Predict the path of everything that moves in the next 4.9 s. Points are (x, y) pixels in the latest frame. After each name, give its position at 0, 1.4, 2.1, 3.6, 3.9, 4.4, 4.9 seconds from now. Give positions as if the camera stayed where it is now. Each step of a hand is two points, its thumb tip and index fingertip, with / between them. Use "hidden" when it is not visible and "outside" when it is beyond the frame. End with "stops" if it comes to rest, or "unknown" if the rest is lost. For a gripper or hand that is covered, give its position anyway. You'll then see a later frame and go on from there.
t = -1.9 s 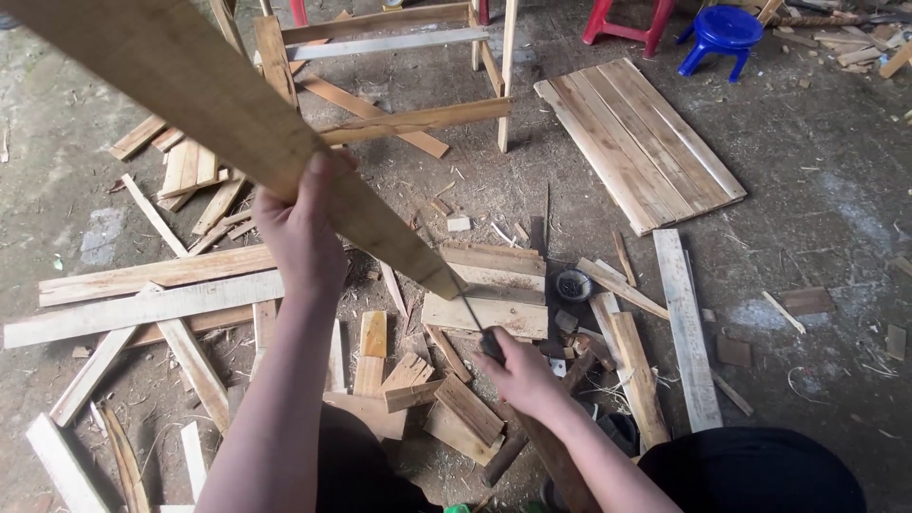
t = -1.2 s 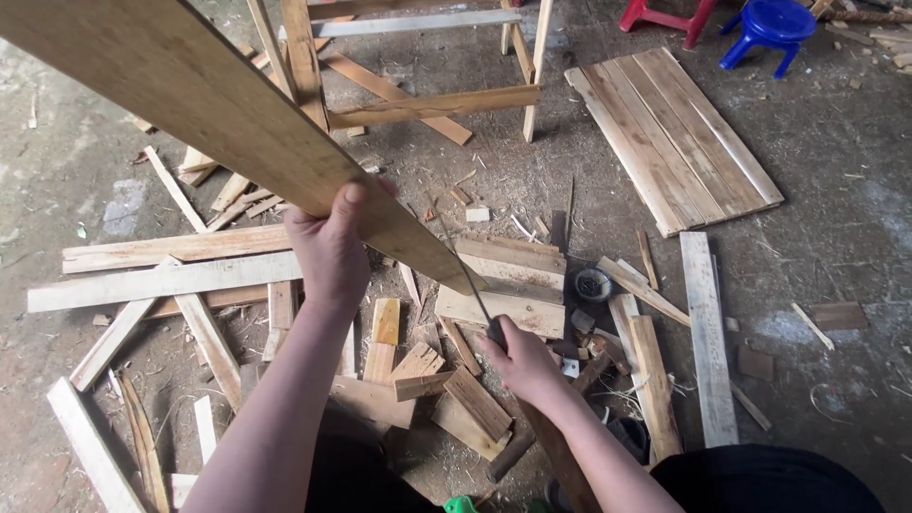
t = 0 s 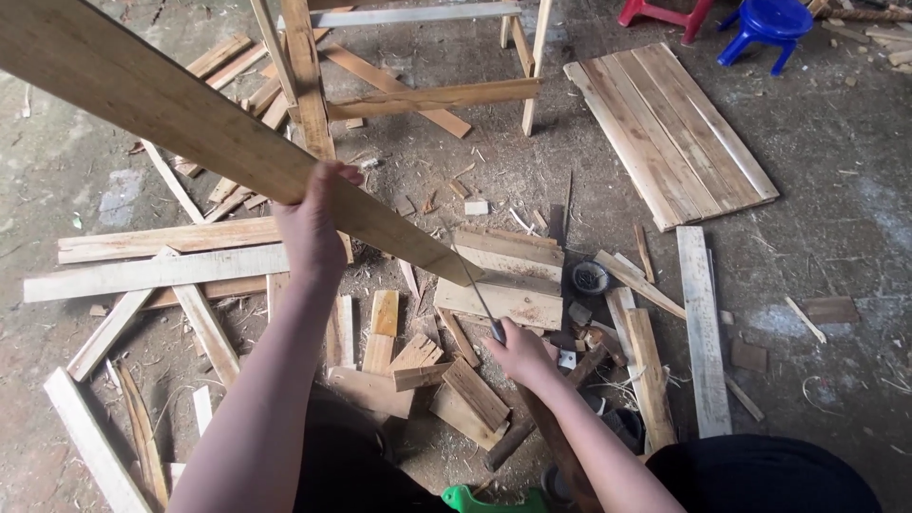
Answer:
long pale wooden plank: (261, 161) (234, 223) (208, 194) (678, 184) (477, 105) (320, 118) (245, 155)
long-handled billhook knife: (502, 336) (554, 313) (517, 330) (638, 243) (653, 222) (532, 303) (526, 335)
left hand: (336, 156)/(329, 166) (22, 237)/(80, 211) (160, 179)/(206, 166) (584, 242)/(582, 176) (509, 132)/(498, 132) (373, 120)/(382, 119) (300, 153)/(304, 151)
right hand: (489, 345)/(499, 345) (536, 304)/(540, 313) (506, 332)/(519, 314) (606, 223)/(609, 226) (631, 207)/(629, 199) (518, 301)/(516, 299) (513, 337)/(523, 323)

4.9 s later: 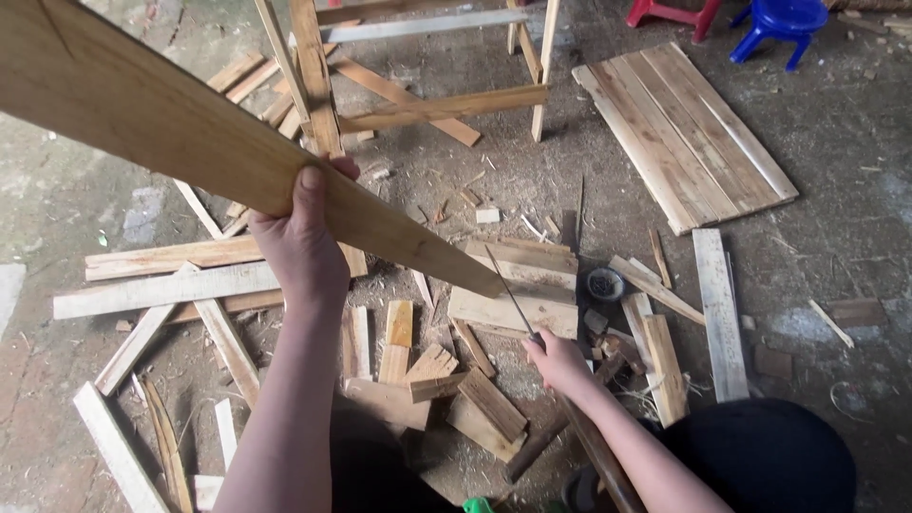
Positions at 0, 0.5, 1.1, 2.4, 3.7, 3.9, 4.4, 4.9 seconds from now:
long pale wooden plank: (264, 171) (245, 179) (247, 185) (243, 185) (246, 187) (245, 189) (231, 213) (205, 218)
long-handled billhook knife: (539, 343) (530, 342) (533, 351) (531, 356) (524, 365) (509, 373) (515, 361) (513, 357)
left hand: (319, 169)/(321, 166) (293, 175)/(294, 169) (290, 181)/(300, 179) (289, 201)/(294, 199) (306, 148)/(241, 119) (280, 178)/(276, 143) (257, 202)/(265, 180) (203, 197)/(223, 174)
right hand: (526, 345)/(535, 331) (517, 343)/(523, 349) (519, 356)/(530, 362) (526, 362)/(533, 366) (513, 380)/(520, 369) (504, 377)/(507, 379) (511, 366)/(512, 368) (510, 365)/(517, 363)

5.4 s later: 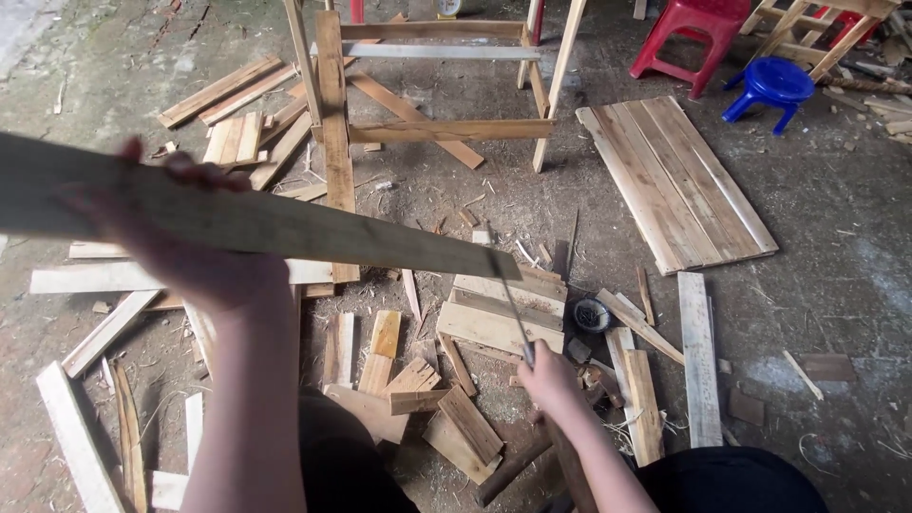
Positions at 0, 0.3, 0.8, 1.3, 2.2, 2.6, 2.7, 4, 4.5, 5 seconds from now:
long pale wooden plank: (235, 221) (245, 207) (289, 167) (277, 174) (267, 185) (271, 186) (273, 187) (299, 183) (309, 181) (326, 173)
long-handled billhook knife: (532, 356) (563, 349) (508, 376) (515, 368) (501, 375) (506, 384) (501, 400) (521, 396) (522, 409) (528, 401)
left hand: (81, 199)/(142, 141) (154, 178)/(176, 143) (373, 203)/(362, 211) (352, 204)/(342, 208) (315, 196)/(316, 199) (327, 197)/(328, 198) (334, 201)/(334, 203) (377, 206)/(370, 216) (383, 207)/(377, 215) (388, 199)/(383, 207)
right hand: (524, 363)/(530, 359) (551, 355)/(554, 359) (491, 389)/(496, 372) (503, 380)/(512, 378) (487, 388)/(490, 376) (493, 397)/(496, 386) (492, 407)/(496, 378) (512, 391)/(503, 404) (511, 413)/(510, 408) (528, 396)/(514, 416)

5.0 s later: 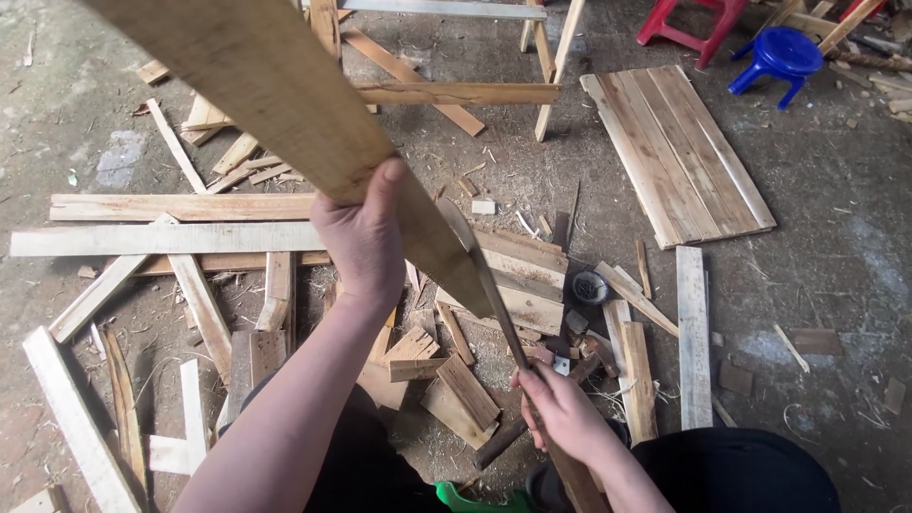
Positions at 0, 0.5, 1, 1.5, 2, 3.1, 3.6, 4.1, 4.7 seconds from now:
long pale wooden plank: (331, 137) (381, 121) (390, 121) (412, 123) (416, 117) (433, 114) (454, 114) (460, 117) (468, 115)
long-handled billhook knife: (527, 376) (538, 361) (539, 354) (538, 344) (543, 353) (532, 336) (550, 341) (538, 339) (524, 335)
left hand: (397, 167)/(390, 177) (443, 168)/(427, 163) (455, 169)/(442, 172) (469, 164)/(454, 162) (467, 156)/(445, 150) (489, 141)/(453, 130) (497, 143)/(479, 138) (509, 147)/(476, 131) (511, 133)/(495, 137)
right hand: (527, 371)/(512, 391) (529, 359)/(515, 372) (530, 352)/(519, 368) (527, 342)/(524, 358) (532, 354)/(519, 362) (519, 328)/(522, 348) (542, 342)/(531, 351) (536, 326)/(528, 351) (514, 330)/(515, 346)

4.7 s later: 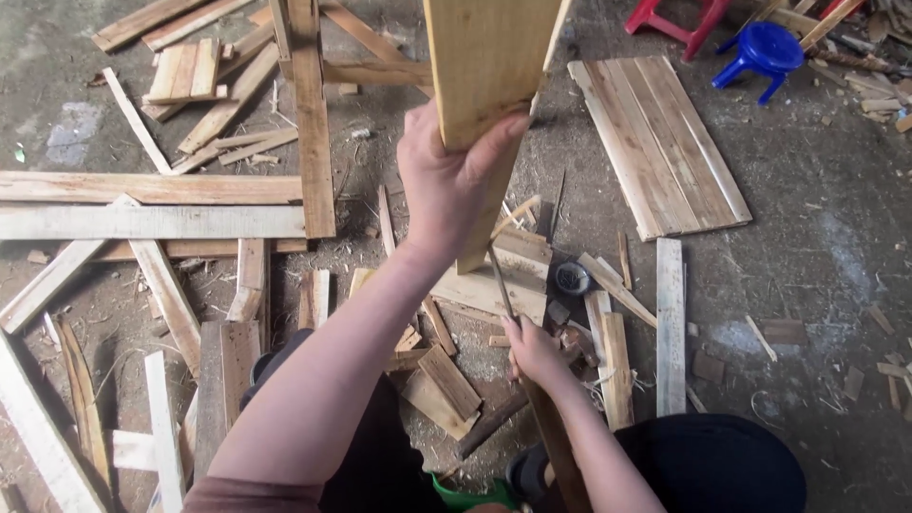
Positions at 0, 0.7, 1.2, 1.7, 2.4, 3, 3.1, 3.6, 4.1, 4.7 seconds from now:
long pale wooden plank: (484, 107) (515, 119) (407, 122) (345, 150) (284, 177) (302, 138) (294, 148) (286, 149) (272, 153) (258, 173)
long-handled billhook knife: (514, 328) (503, 340) (508, 328) (490, 314) (618, 314) (517, 352) (515, 352) (501, 358) (501, 343) (589, 305)
left hand: (529, 128)/(511, 131) (552, 141)/(531, 112) (410, 58)/(401, 62) unknown
right hand: (505, 323)/(504, 338) (490, 342)/(498, 347) (494, 340)/(498, 338) (476, 317)/(480, 317) (600, 314)/(585, 303) (505, 352)/(515, 327) (504, 352)/(514, 329) (492, 356)/(497, 334) (494, 343)/(504, 319) (576, 298)/(565, 302)

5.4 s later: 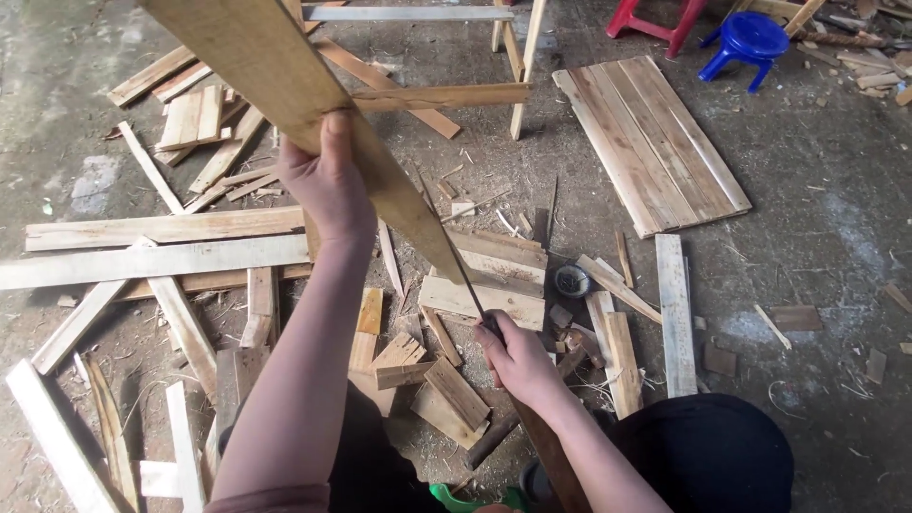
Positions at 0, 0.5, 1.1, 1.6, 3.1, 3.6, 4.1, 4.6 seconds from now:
long pale wooden plank: (314, 107) (308, 103) (310, 104) (306, 103) (245, 146) (231, 153) (229, 156) (217, 160)
long-handled billhook knife: (493, 331) (491, 327) (493, 324) (493, 331) (514, 323) (493, 317) (494, 315) (502, 315)
left hand: (338, 112)/(322, 113) (333, 107)/(320, 110) (333, 103)/(327, 113) (330, 100)/(324, 108) (201, 113)/(244, 125) (163, 118)/(217, 123) (153, 124)/(207, 130) (108, 123)/(173, 124)
right hand: (477, 327)/(477, 334) (479, 322)/(476, 336) (479, 323)/(482, 343) (479, 326)/(481, 344) (498, 323)/(496, 325) (480, 317)/(485, 320) stops

